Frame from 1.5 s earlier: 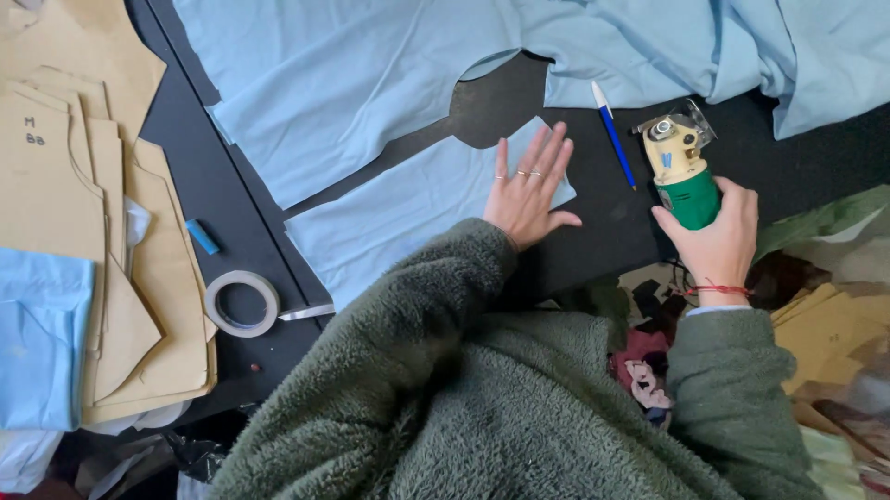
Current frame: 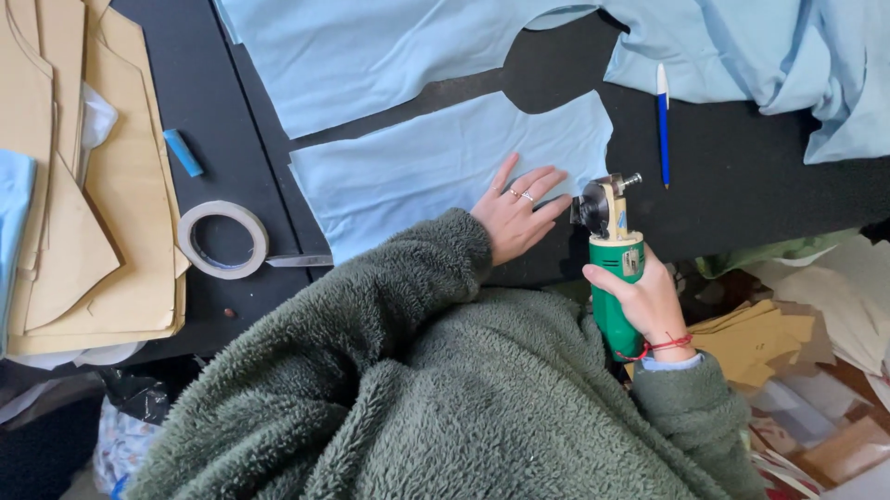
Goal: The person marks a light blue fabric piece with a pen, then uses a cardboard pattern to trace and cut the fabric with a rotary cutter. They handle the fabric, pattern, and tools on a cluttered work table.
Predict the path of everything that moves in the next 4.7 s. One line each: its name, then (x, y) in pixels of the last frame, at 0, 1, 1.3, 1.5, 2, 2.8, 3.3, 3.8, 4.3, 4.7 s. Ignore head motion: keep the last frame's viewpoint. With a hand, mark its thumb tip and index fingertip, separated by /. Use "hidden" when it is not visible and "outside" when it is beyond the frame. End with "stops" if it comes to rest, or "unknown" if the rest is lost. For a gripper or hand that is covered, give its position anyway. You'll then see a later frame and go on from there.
green rotary cutter: (616, 264) (605, 240) (603, 226) (606, 219) (616, 208) (751, 247) (735, 208) hidden hidden hidden
light blue cut fabric panel: (396, 49) (396, 49) (396, 49) (396, 49) (396, 49) (396, 49) (396, 49) (396, 49) (338, 36) outside
left hand: (547, 223)/(564, 197) (546, 225)/(563, 196) (546, 223)/(561, 195) (546, 222)/(560, 195) (545, 225)/(561, 198) (555, 238)/(575, 207) (465, 232)/(477, 225) (189, 351)/(173, 358) (151, 57)/(121, 43) (204, 31)/(153, 12)
right hand: (589, 268)/(604, 250) (585, 230)/(594, 229) (589, 216)/(595, 215) (591, 210)/(597, 209) (602, 200)/(604, 201) (700, 241)/(756, 242) (690, 213)/(764, 207) (647, 85)/(675, 44) outside outside

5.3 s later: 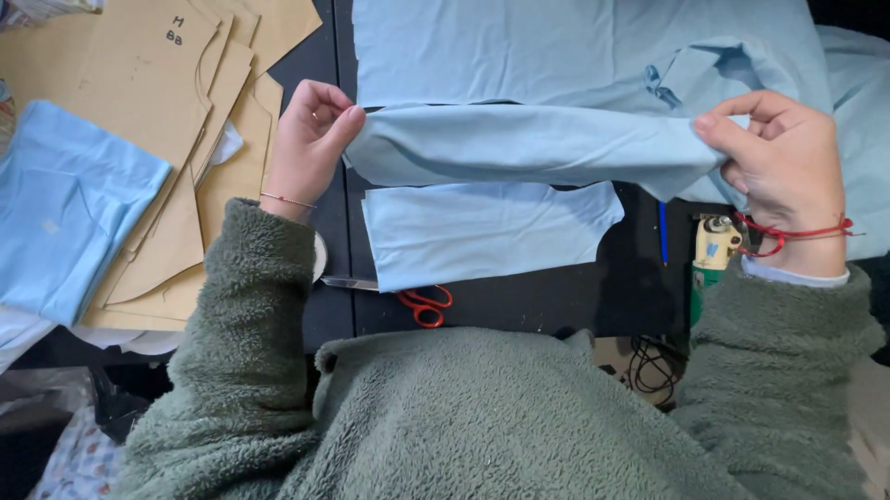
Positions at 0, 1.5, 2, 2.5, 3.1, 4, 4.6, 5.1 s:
blue pen with white cap: (663, 229) (663, 229) (663, 229) (651, 221) (598, 312) (552, 311) (555, 310) (586, 322)
masking tape roll: (318, 257) (318, 257) (293, 268) (341, 289) (465, 368) (472, 358) (474, 356) (476, 349)
light blue cut fabric panel: (535, 144) (531, 221) (438, 257) stops
left hand: (359, 111)/(344, 106) (438, 328)/(435, 307) (332, 282)/(308, 280) (342, 305)/(341, 305) (440, 347)/(464, 362) (469, 351)/(470, 374) stops
right hand: (700, 123)/(709, 120) (621, 236)/(648, 226) (526, 232)/(542, 231) (645, 239)/(653, 238) (524, 300)/(539, 294) (478, 318)/(494, 332) (482, 314)/(496, 328) (505, 305)/(515, 313)

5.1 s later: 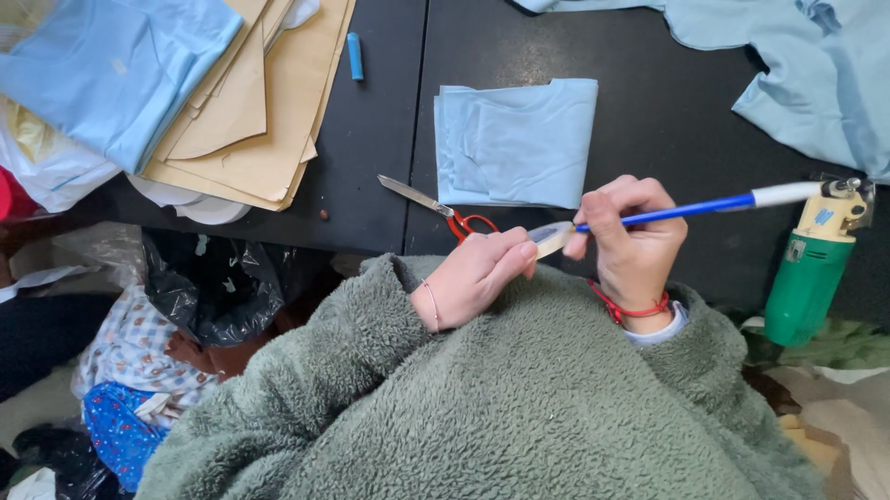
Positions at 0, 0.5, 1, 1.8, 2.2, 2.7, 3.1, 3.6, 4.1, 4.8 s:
blue pen with white cap: (702, 208) (596, 262) (596, 261) (591, 250) (585, 245) (545, 203) (523, 142) (655, 220) (611, 228) (598, 254)
masking tape roll: (542, 242) (505, 206) (506, 205) (495, 210) (486, 208) (358, 114) (358, 114) (347, 129) stops
light blue cut fabric panel: (515, 144) (515, 144) (515, 144) (515, 144) (515, 144) (515, 144) (496, 159) (514, 168) (143, 91) (160, 90)
left hand: (531, 250)/(522, 277) (531, 248)/(511, 241) (534, 247)/(516, 238) (528, 222)/(508, 204) (517, 215)/(512, 212) (388, 120)/(387, 104) (426, 142)/(422, 127) (497, 167)/(485, 146) (154, 126)/(45, 111) (670, 63)/(670, 23)
right hand: (589, 194)/(598, 206) (544, 220)/(553, 213) (546, 217)/(555, 213) (546, 208)/(542, 208) (545, 209)/(548, 213) (531, 181)/(537, 174) (528, 146)/(540, 110) (618, 201)/(637, 195) (604, 235)/(627, 223) (762, 302)/(856, 317)

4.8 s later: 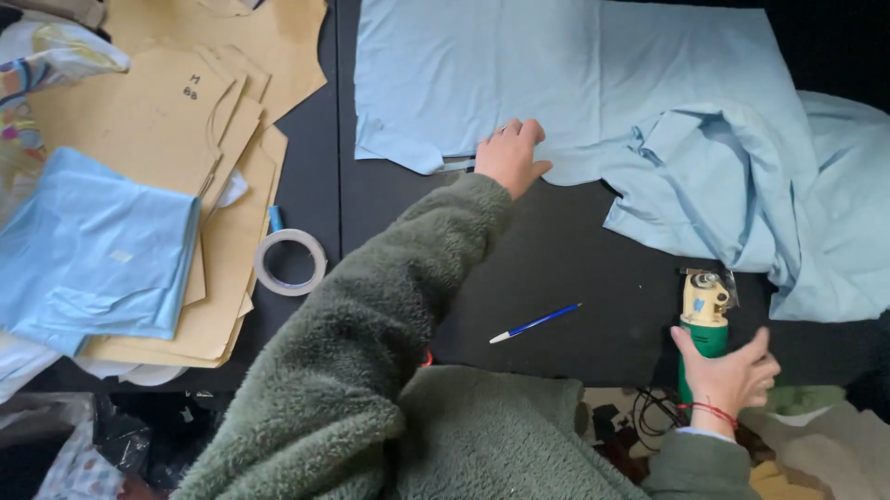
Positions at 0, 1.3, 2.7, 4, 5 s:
green rotary cutter: (705, 333) (630, 220) (692, 312) stops
blue pen with white cap: (535, 324) (535, 324) (554, 305) (560, 277) (547, 277)
light blue cut fabric panel: (111, 261) (111, 261) (111, 261) (106, 282) (117, 275)
folded light blue fabric stack: (63, 174) (63, 174) (63, 174) (33, 298) (36, 296)
large light blue fabric sheet: (640, 118) (607, 123) (545, 75) stops
cardboard pattern marked M BB: (146, 118) (146, 118) (146, 118) (118, 150) (144, 148)
cardboard pattern with curved edge: (195, 280) (195, 280) (195, 280) (195, 280) (222, 143)
left hand: (546, 166)/(537, 139) (573, 195)/(555, 171) (197, 343)/(164, 323) (228, 228)/(162, 176) (228, 226)/(197, 196)
right hand: (686, 333)/(760, 331) (609, 241)/(618, 229) (584, 308)/(585, 284) (568, 289)/(575, 279) (555, 292)/(559, 279)

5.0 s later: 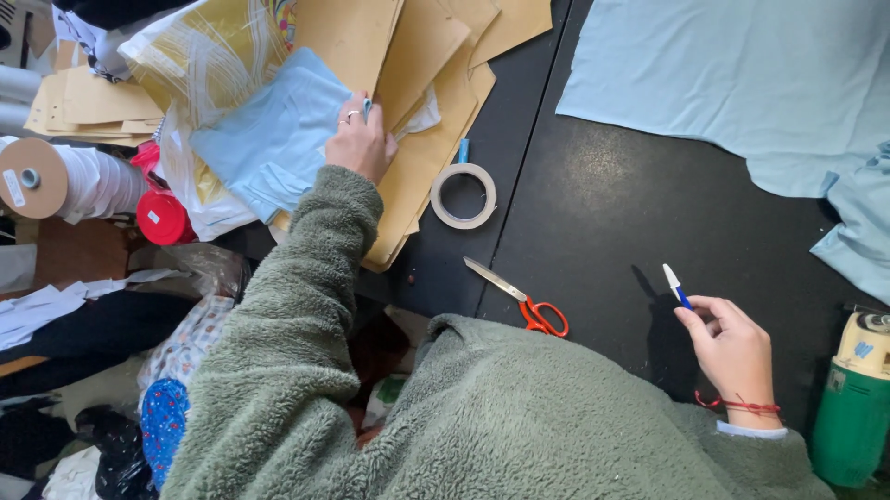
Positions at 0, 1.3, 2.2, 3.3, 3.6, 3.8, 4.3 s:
light blue cut fabric panel: (289, 146) hidden hidden (321, 143) stops
cardboard pattern marked M BB: (348, 42) (303, 69) (299, 36) (374, 31) stops
cardboard pattern with curved edge: (417, 56) (389, 97) (326, 58) hidden hidden hidden hidden
white and yellow plastic bag: (209, 76) (194, 55) (220, 61) stops
left hand: (385, 137)/(374, 99) (285, 78)/(281, 41) (319, 81)/(304, 45) (451, 171)/(449, 114) (453, 144)/(461, 89) (449, 147)/(465, 86) (442, 113)/(457, 95)

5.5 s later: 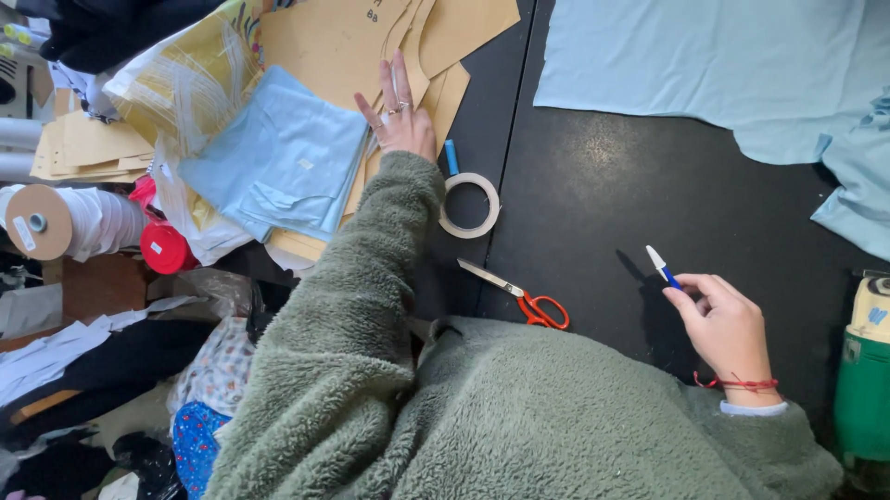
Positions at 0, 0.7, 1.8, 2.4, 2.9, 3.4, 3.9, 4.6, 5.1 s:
blue pen with white cap: (669, 276) (664, 276) (546, 230) (479, 201) (351, 216) (247, 196) (419, 171) (426, 167) (484, 210)
light blue cut fabric panel: (292, 167) (222, 152) (270, 166) (282, 159) (257, 238) (164, 165) (234, 78) (303, 274) (303, 274)
folded light blue fabric stack: (220, 160) (220, 160) (220, 160) (220, 160) (220, 160) (224, 191) (325, 120) (361, 290) (361, 290)
cardboard pattern marked M BB: (331, 49) (272, 37) (281, 80) (281, 80) (281, 80) (281, 80) (281, 80) (307, 120) (365, 106)
white and yellow plastic bag: (188, 90) (173, 96) (161, 153) stops
left hand: (407, 119)/(410, 124) (313, 94)/(321, 18) (354, 154)/(305, 113) (318, 194)/(322, 166) (276, 240)/(276, 220) (252, 204)/(260, 214) (269, 198)/(244, 187) (324, 176)/(315, 164) (388, 227)/(383, 196)
right hand: (670, 293)/(676, 279) (665, 291)/(673, 280) (536, 237)/(542, 231) (459, 215)/(465, 188) (355, 236)/(344, 217) (236, 219)/(242, 194) (381, 168)/(400, 153) (394, 163)/(402, 147) (451, 137)/(461, 131)

